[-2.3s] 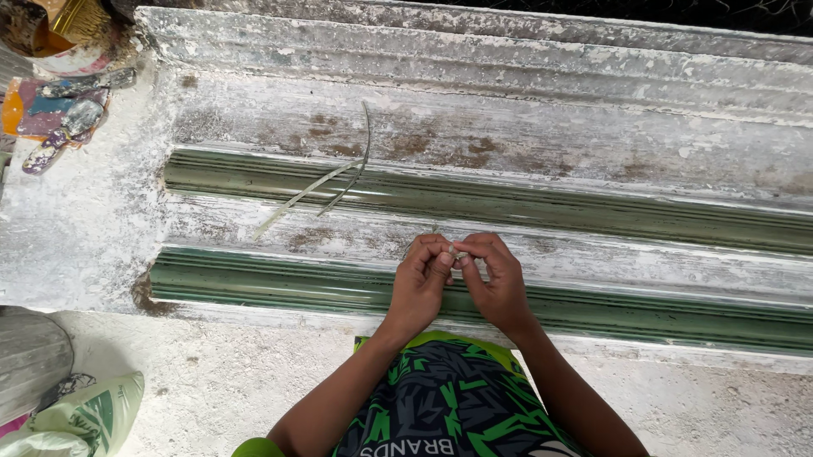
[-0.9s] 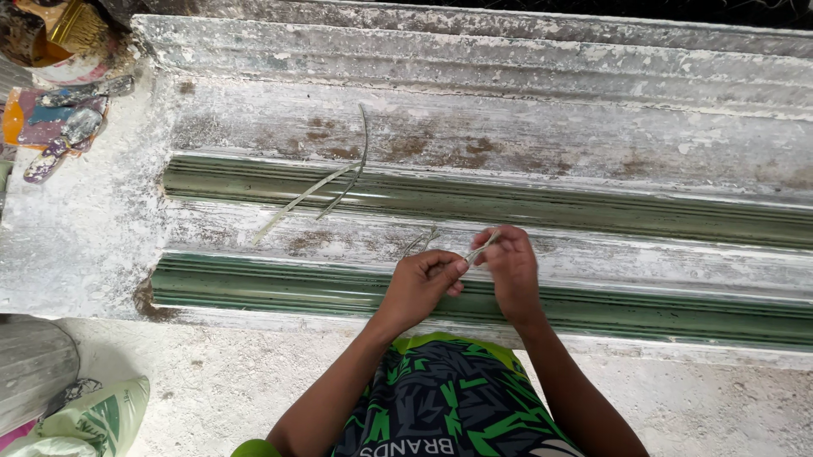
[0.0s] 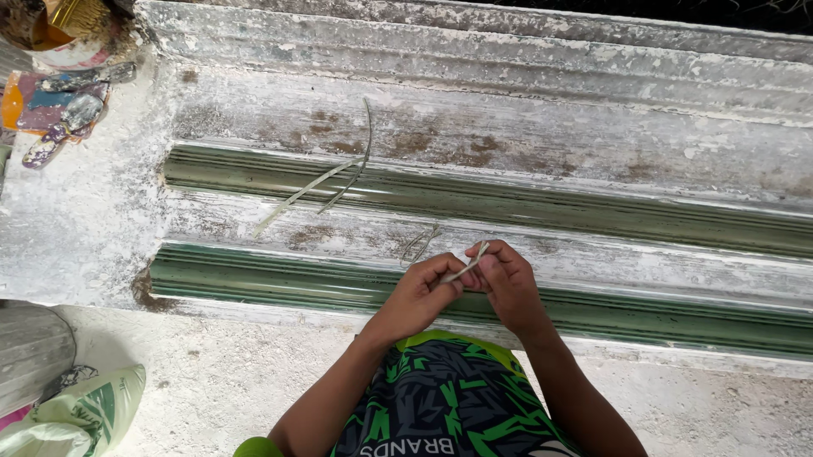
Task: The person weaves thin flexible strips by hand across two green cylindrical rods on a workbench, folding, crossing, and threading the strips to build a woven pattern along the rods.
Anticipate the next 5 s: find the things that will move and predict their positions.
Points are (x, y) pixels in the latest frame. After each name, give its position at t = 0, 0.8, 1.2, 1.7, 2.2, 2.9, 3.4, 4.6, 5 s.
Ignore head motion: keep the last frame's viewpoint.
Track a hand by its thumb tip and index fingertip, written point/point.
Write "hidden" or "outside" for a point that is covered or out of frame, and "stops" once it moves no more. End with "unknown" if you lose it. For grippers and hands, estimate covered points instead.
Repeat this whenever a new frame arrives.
pale green thin strip: (467, 265) (363, 271) (245, 318) (225, 320) (221, 343) (343, 382) outside outside outside
left hand: (457, 287)/(465, 288) (350, 299)/(362, 285) (217, 333)/(232, 320) (214, 362)/(229, 349) (190, 367)/(207, 345) (335, 409)/(334, 401) outside outside outside
right hand: (487, 259)/(474, 261) (385, 238)/(381, 237) (283, 297)/(284, 289) (240, 284)/(244, 283) (254, 316)/(256, 309) (363, 352)/(363, 347) outside outside outside

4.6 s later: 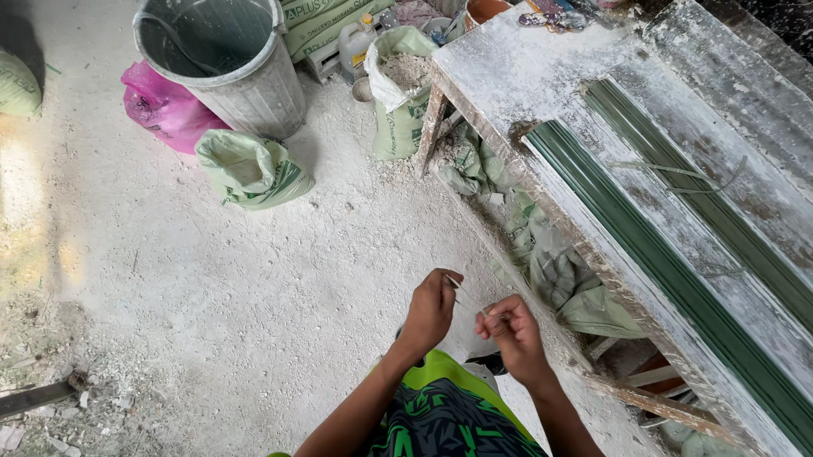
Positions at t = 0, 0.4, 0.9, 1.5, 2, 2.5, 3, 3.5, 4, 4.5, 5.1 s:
pale green thin strip: (467, 300) (494, 309) (465, 300) (487, 299) (513, 309) (517, 304) (658, 301) (665, 265) hidden hidden hidden
pale green flat strip: (661, 168) (661, 168) (661, 168) (661, 168) (661, 168) (661, 168) (661, 168) (661, 168) (661, 168) (661, 168) (718, 258)
left hand: (448, 280)/(455, 278) (484, 333)/(486, 336) (453, 274)/(445, 278) (450, 293)/(460, 302) (502, 314)/(494, 313) (523, 304)/(511, 300) (672, 291)/(664, 298) (677, 248)/(668, 244) (650, 220)/(648, 215) (631, 223)/(625, 212) (659, 257)/(674, 254)
right hand: (492, 317)/(495, 315) (515, 299)/(513, 296) (491, 306)/(493, 303) (519, 301)/(519, 300) (544, 306)/(544, 302) (555, 340)/(556, 340) (753, 389)/(748, 380) (732, 367)/(728, 359) (727, 337)/(717, 330) (702, 315)/(691, 309) (700, 295)/(686, 287)

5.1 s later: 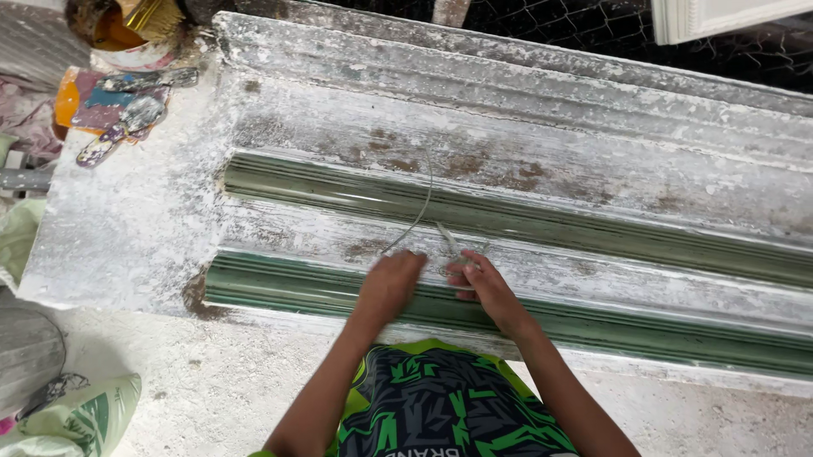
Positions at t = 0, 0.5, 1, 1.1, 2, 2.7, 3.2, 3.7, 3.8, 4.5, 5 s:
pale green flat strip: (451, 244) (483, 292) (474, 287) (475, 289) (460, 283) (483, 249) (487, 260) (476, 251) (470, 262) (465, 299) (458, 285)
left hand: (413, 272)/(421, 261) (439, 305)/(444, 299) (463, 274)/(453, 247) (464, 273)/(449, 246) (434, 293)/(457, 274) (444, 268)/(446, 267) (453, 279)/(454, 277) (459, 300)/(463, 288) (455, 310)/(464, 299) (452, 317)/(458, 315) (451, 266)/(457, 274)
right hand: (472, 265)/(463, 256) (509, 238)/(495, 246) (473, 261)/(454, 263) (474, 263)/(451, 263) (456, 283)/(449, 281) (470, 277)/(455, 261) (467, 268)/(450, 265) (463, 275)/(449, 273) (461, 289)/(448, 289) (457, 309)/(453, 315) (466, 277)/(463, 271)

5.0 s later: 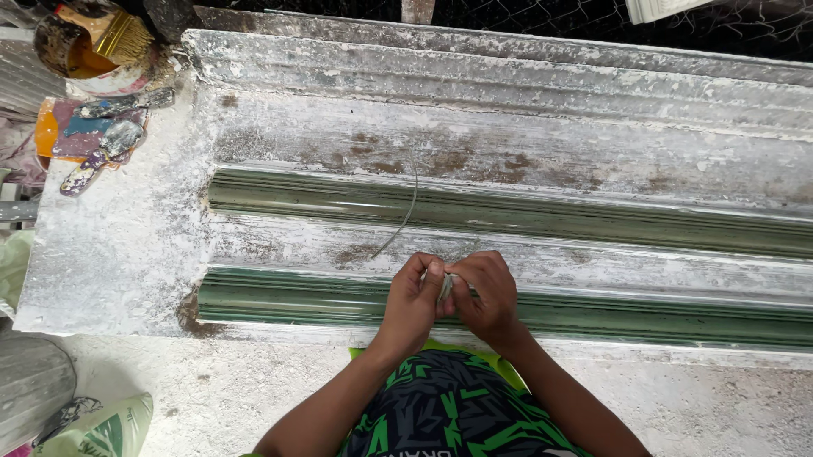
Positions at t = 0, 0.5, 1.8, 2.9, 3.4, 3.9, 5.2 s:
pale green flat strip: (446, 284) (465, 278) (484, 267) (518, 282) (544, 292) (511, 284) (528, 304)
left hand: (440, 265)/(448, 272) (458, 273)/(459, 270) (487, 275)/(483, 274) (506, 286)/(506, 279) (526, 290)/(527, 312) (494, 280)/(498, 269) (534, 330)/(540, 330)
right hand: (455, 275)/(451, 270) (469, 279)/(477, 275) (494, 276)/(492, 269) (516, 284)/(510, 264) (565, 284)/(566, 300) (542, 272)/(522, 270) (542, 275)/(543, 278)

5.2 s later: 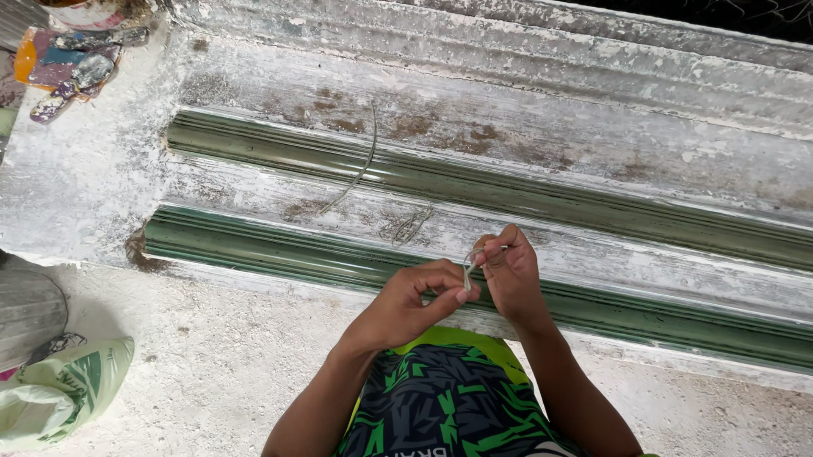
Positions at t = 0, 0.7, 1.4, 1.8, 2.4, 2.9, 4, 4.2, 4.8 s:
pale green flat strip: (469, 273) (450, 248) (428, 260) (451, 254) (418, 258) (401, 264) (376, 275) (396, 273) (408, 236)
left hand: (463, 295)/(472, 297) (422, 253)/(435, 257) (415, 227)/(405, 230) (419, 259)/(431, 258) (414, 239)/(404, 245) (385, 270)/(378, 268) (350, 303)/(363, 305) (369, 285)/(378, 291) (405, 235)/(406, 230)
right hand: (493, 247)/(494, 252) (488, 245)/(490, 252) (449, 282)/(458, 283) (482, 247)/(484, 253) (441, 264)/(443, 266) (430, 248)/(437, 250) (398, 241)/(402, 243) (428, 248)/(431, 253) (483, 265)/(484, 255)

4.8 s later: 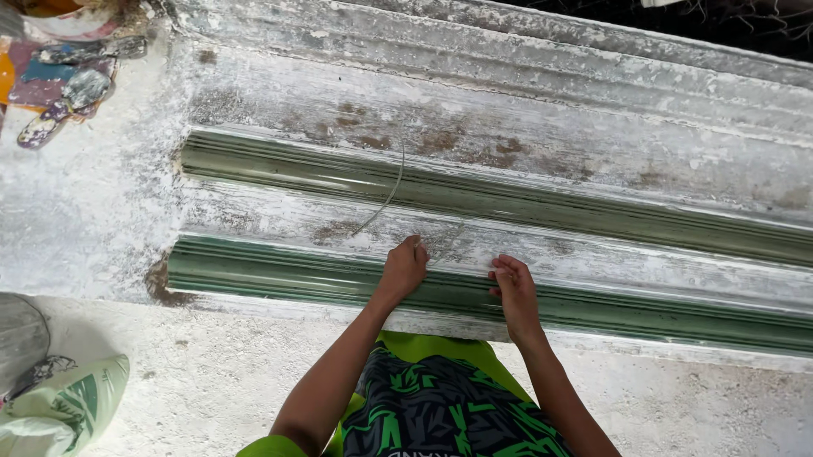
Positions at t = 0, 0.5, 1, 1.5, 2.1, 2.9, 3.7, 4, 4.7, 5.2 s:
curved green thin strip: (396, 185) (394, 183) (454, 276) (461, 314) (507, 296) (426, 322) (329, 388) (329, 375) (335, 374) (337, 388)
left hand: (423, 244)/(422, 237) (383, 242)/(385, 227) (446, 288)/(459, 274) (468, 294)/(470, 286) (521, 312)/(498, 310) (419, 351)/(413, 337) (310, 417)/(312, 406) (317, 412)/(311, 399) (327, 417)/(314, 404) (317, 423)/(314, 411)
right hand: (502, 270)/(500, 259) (487, 268)/(479, 262) (462, 277)/(462, 258) (473, 293)/(474, 284) (516, 305)/(511, 295) (427, 311)/(426, 308) (324, 365)/(318, 364) (335, 371)/(321, 360) (344, 375)/(340, 369) (343, 384)/(335, 376)

